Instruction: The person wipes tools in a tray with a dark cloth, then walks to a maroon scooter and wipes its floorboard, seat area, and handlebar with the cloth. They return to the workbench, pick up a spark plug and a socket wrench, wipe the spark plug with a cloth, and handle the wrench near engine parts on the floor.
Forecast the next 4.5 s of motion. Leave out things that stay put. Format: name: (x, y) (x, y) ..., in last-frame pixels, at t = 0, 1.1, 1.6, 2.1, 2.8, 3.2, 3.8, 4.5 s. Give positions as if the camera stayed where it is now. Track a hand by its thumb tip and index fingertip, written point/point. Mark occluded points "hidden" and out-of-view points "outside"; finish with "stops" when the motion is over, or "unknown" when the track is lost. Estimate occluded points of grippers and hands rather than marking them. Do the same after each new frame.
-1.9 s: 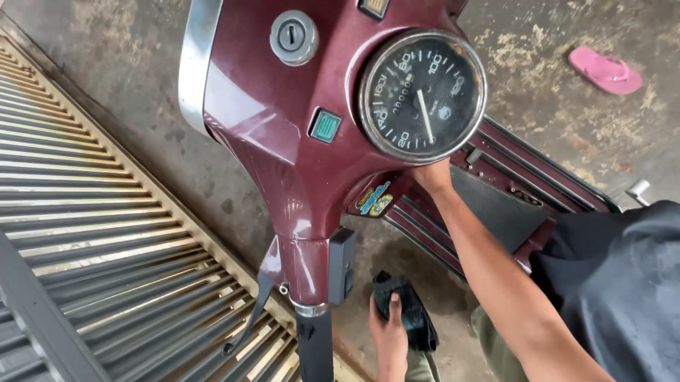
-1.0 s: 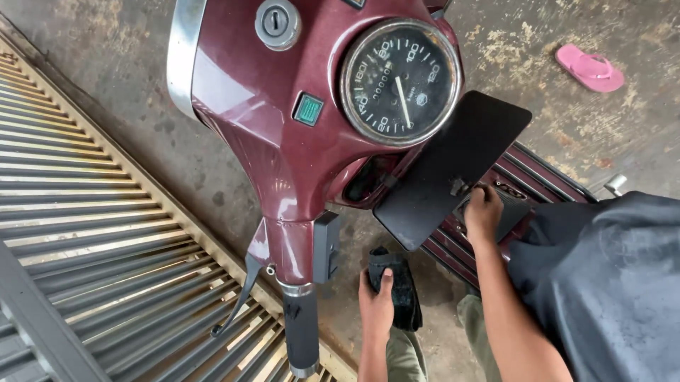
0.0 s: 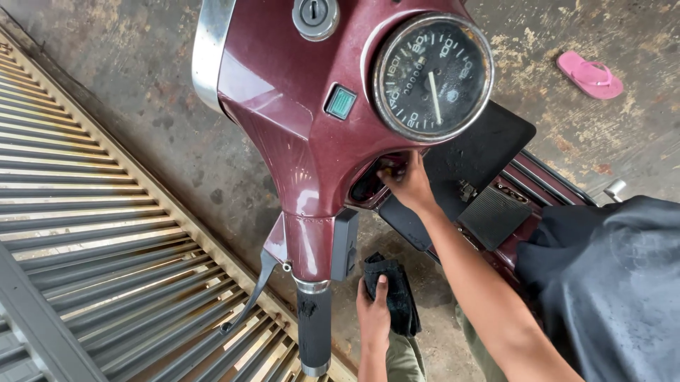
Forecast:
dark folded cloth: (392, 294) (424, 312) (437, 306) (431, 294) (403, 160) hidden hidden hidden
left hand: (381, 280)/(381, 273) (363, 284)/(388, 285) (412, 305)/(415, 299) (391, 283)/(382, 275) (379, 303)/(381, 294) (379, 310)/(382, 304) (381, 300)/(382, 291) (355, 302)/(365, 296)
right hand: (382, 176)/(399, 146) (483, 319)/(478, 270) (474, 304)/(473, 286) (436, 298)/(442, 275) (412, 166)/(413, 148) (393, 148)/(390, 138) (383, 179)/(392, 181) (380, 184)/(383, 170)

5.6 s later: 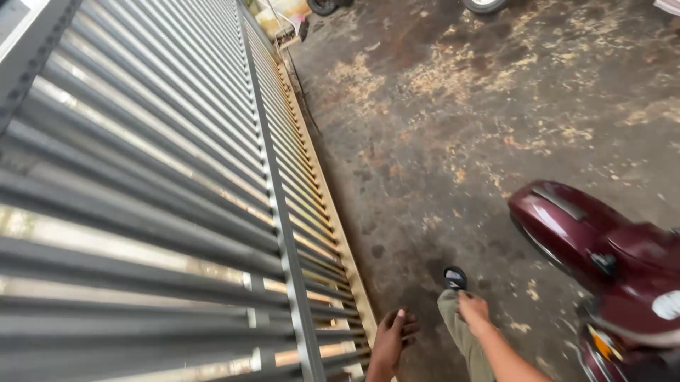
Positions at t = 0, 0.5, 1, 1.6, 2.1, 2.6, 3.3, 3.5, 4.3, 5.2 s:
right hand: (461, 292)/(457, 294) (439, 179)/(442, 180) (419, 85)/(419, 91) outside outside outside outside outside outside outside

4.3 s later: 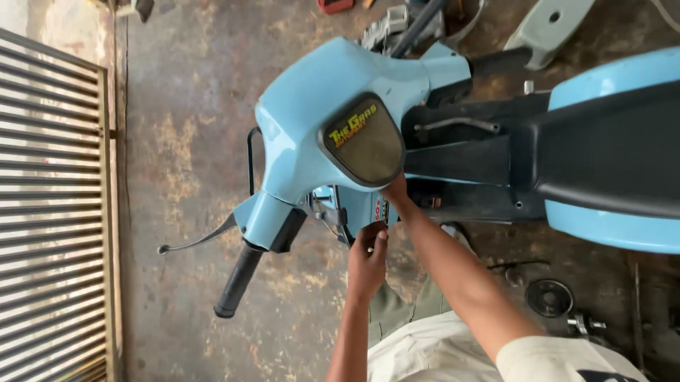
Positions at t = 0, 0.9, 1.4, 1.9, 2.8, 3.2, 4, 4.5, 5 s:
light blue glovebox lid: (380, 204) (425, 172) (433, 168) (433, 168) (433, 168) (433, 168) (433, 168) (430, 174) (411, 176)
left hand: (379, 231)/(382, 223) (413, 236)/(411, 232) (409, 233)/(408, 230) (409, 232)/(410, 227) (409, 239)/(410, 235) (409, 241)/(411, 240) (408, 223)/(409, 224) (410, 232)/(407, 240) (410, 231)/(406, 238)
right hand: (370, 173)/(380, 153) (449, 165)/(451, 168) (407, 181)/(407, 177) (386, 172)/(384, 167) (388, 172)/(382, 163) (398, 173)/(391, 164) (421, 259)/(413, 236) (448, 169)/(461, 169) (423, 162)/(429, 159)

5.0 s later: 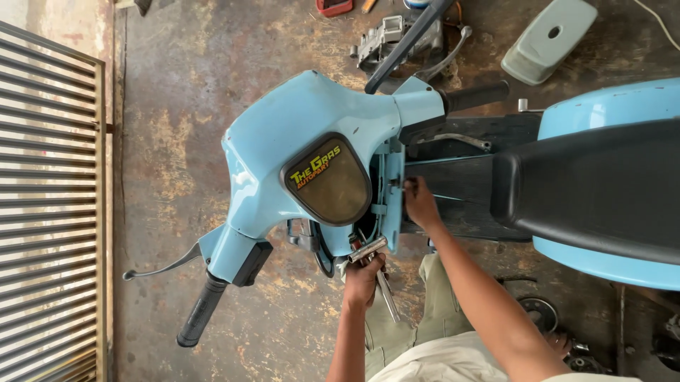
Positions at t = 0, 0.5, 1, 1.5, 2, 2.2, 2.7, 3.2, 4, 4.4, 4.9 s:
light blue glovebox lid: (393, 193) (374, 204) (371, 213) hidden hidden hidden hidden hidden hidden hidden hidden
socket wrench and red-striped tool bundle: (371, 256) (362, 261) (360, 269) (311, 307) (183, 283) (160, 237) (102, 131) (118, 14) outside outside outside
left hand: (384, 253)/(380, 259) (373, 264)/(370, 258) (370, 274)/(369, 271) (305, 333)/(310, 314) (188, 288)/(191, 283) (159, 239)/(166, 236) (101, 128)/(114, 129) (116, 15)/(125, 18) outside outside outside
right hand: (405, 181)/(412, 177) (361, 187)/(369, 181) (380, 241)/(379, 238) (329, 307)/(326, 300) (216, 288)/(220, 288) (171, 251)/(178, 243) (129, 133)/(137, 135) (129, 28)/(142, 35) outside outside outside

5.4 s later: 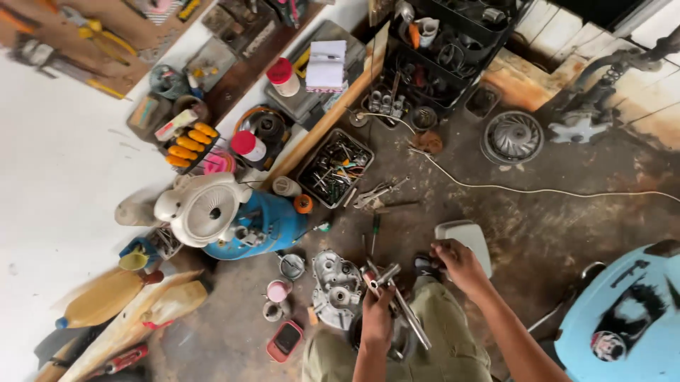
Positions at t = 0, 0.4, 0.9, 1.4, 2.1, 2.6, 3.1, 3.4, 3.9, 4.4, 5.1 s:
socket wrench and red-striped tool bundle: (386, 285) (434, 224) (403, 161) (387, 147) (391, 151) (392, 153) (397, 161) (398, 158) (396, 155) (388, 139) (410, 131)
left hand: (390, 290)/(390, 285) (438, 228)/(437, 224) (415, 160)/(411, 161) (399, 155)/(396, 160) (394, 148)/(392, 149) (396, 148)/(393, 149) (400, 158)/(398, 161) (402, 154)/(400, 157) (403, 149)/(398, 152) (394, 138)/(388, 139) (418, 132)/(413, 130)
right hand: (439, 248)/(435, 249) (481, 206)/(473, 207) (445, 136)/(448, 145) (415, 141)/(418, 143) (400, 123)/(399, 120) (402, 134)/(399, 125) (405, 154)/(402, 154) (408, 161)/(401, 155) (412, 158)/(403, 149) (410, 140)/(404, 139) (435, 134)/(432, 130)

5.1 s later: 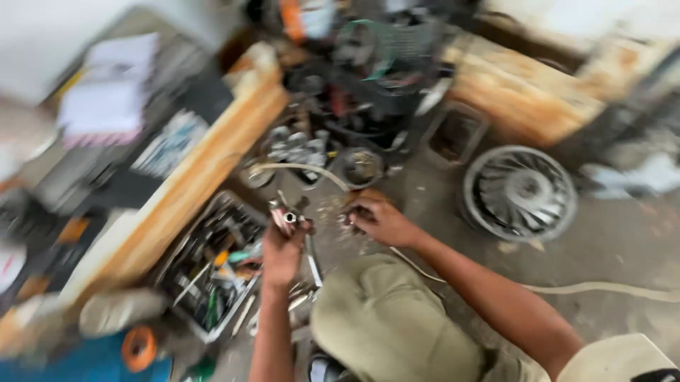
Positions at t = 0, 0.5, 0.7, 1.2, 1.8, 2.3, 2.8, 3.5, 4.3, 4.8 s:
socket wrench and red-striped tool bundle: (291, 221) (404, 168) (408, 155) (407, 156) (397, 167) (393, 171) (395, 165) (392, 165) (391, 162) (387, 160)
small clear plastic parts tub: (455, 134) (455, 134) (455, 134) (447, 130) (422, 187) (416, 194) stops
small grey and black metal part: hidden hidden hidden (428, 171) (428, 171) (428, 171) (415, 185) (440, 189) (412, 184) (402, 176)
left hand: (308, 223)/(299, 217) (415, 181)/(398, 163) (421, 168)/(404, 156) (418, 166)/(403, 158) (400, 177)/(390, 167) (393, 181)/(387, 171) (395, 177)/(385, 166) (390, 176)/(382, 167) (387, 174)/(378, 166) (382, 173)/(374, 167)
right hand: (349, 220)/(345, 210) (436, 225)/(428, 220) (430, 228)/(422, 223) (436, 182)/(447, 161) (428, 233)/(436, 222) (439, 208)/(440, 199) (422, 210)/(420, 176) (440, 234)/(450, 197) (416, 227)/(425, 189) (426, 188)/(435, 189)

